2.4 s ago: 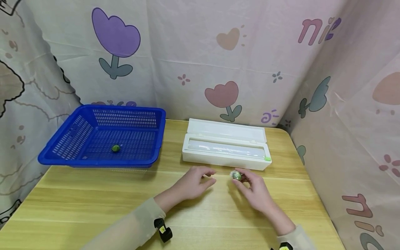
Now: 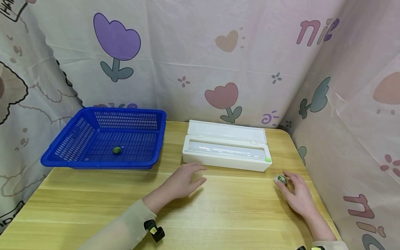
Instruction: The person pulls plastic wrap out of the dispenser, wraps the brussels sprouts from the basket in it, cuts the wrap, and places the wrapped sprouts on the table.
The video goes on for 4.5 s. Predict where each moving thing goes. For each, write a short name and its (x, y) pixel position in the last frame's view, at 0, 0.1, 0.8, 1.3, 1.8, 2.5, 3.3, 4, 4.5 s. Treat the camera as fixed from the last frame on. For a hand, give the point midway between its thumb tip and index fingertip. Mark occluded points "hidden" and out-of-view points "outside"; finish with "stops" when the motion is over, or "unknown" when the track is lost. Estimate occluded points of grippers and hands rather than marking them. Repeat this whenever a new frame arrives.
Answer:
left hand: (202, 176) (202, 174) (198, 163) (194, 150) (191, 145) (194, 149) (193, 156) (193, 145) (193, 141)
right hand: (279, 178) (279, 177) (273, 172) (269, 165) (261, 159) (251, 157) stops

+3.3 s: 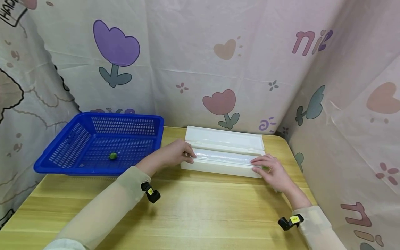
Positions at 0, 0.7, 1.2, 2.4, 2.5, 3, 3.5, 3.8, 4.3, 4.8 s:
clear plastic wrap sheet: (223, 158) (224, 156) (223, 155) (224, 154) (224, 154) (225, 153) (226, 152) (226, 151) stops
left hand: (190, 161) (191, 150) (191, 146) (190, 149) (190, 150) (190, 149) (190, 147) (190, 145) (190, 143) (189, 141)
right hand: (249, 168) (249, 165) (249, 166) (252, 159) (252, 159) (255, 157) (256, 155) (258, 155) (259, 154) (261, 153)

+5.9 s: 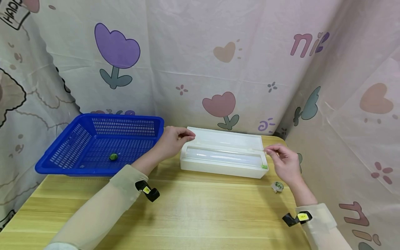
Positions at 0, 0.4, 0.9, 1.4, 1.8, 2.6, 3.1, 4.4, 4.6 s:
clear plastic wrap sheet: (227, 148) (228, 148) (229, 147) (230, 146) (230, 148) (231, 152) (231, 156) (227, 175) (226, 180)
left hand: (190, 138) (190, 137) (190, 136) (189, 136) (189, 138) (187, 143) (185, 149) (181, 190) (181, 198)
right hand: (265, 151) (267, 151) (270, 150) (273, 151) (275, 152) (280, 157) (282, 163) (279, 199) (274, 205)

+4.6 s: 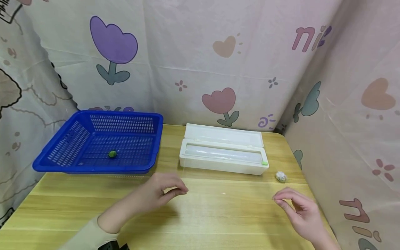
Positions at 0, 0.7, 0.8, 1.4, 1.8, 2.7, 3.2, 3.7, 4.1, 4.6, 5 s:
clear plastic wrap sheet: (226, 178) (224, 184) (223, 184) (222, 186) (222, 188) (221, 187) stops
left hand: (181, 196) (178, 208) (178, 210) (179, 211) (179, 212) (177, 211) (177, 212) (177, 214) (175, 214) (173, 213) (171, 210)
right hand: (275, 203) (262, 217) (260, 217) (255, 220) (254, 223) (254, 221) stops

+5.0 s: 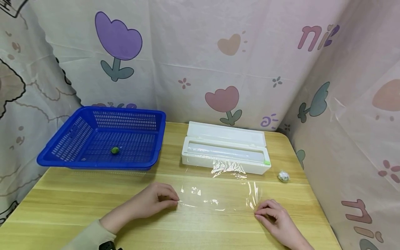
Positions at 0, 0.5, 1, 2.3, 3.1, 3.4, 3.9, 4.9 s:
green brussels sprout: (115, 150) (115, 150) (115, 150) (115, 150) (115, 151) (116, 150) (117, 148) (138, 139)
left hand: (173, 207) (163, 187) (127, 141) (111, 149) (111, 153) (112, 151) (114, 148) (132, 140)

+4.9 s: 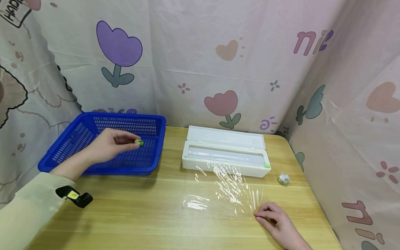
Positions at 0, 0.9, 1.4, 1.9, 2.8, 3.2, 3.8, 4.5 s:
green brussels sprout: (139, 143) (191, 171) (215, 188) (223, 198) (223, 203) (221, 203) stops
left hand: (133, 145) (187, 174) (212, 193) (220, 203) (220, 208) (218, 207) (187, 212) (182, 206)

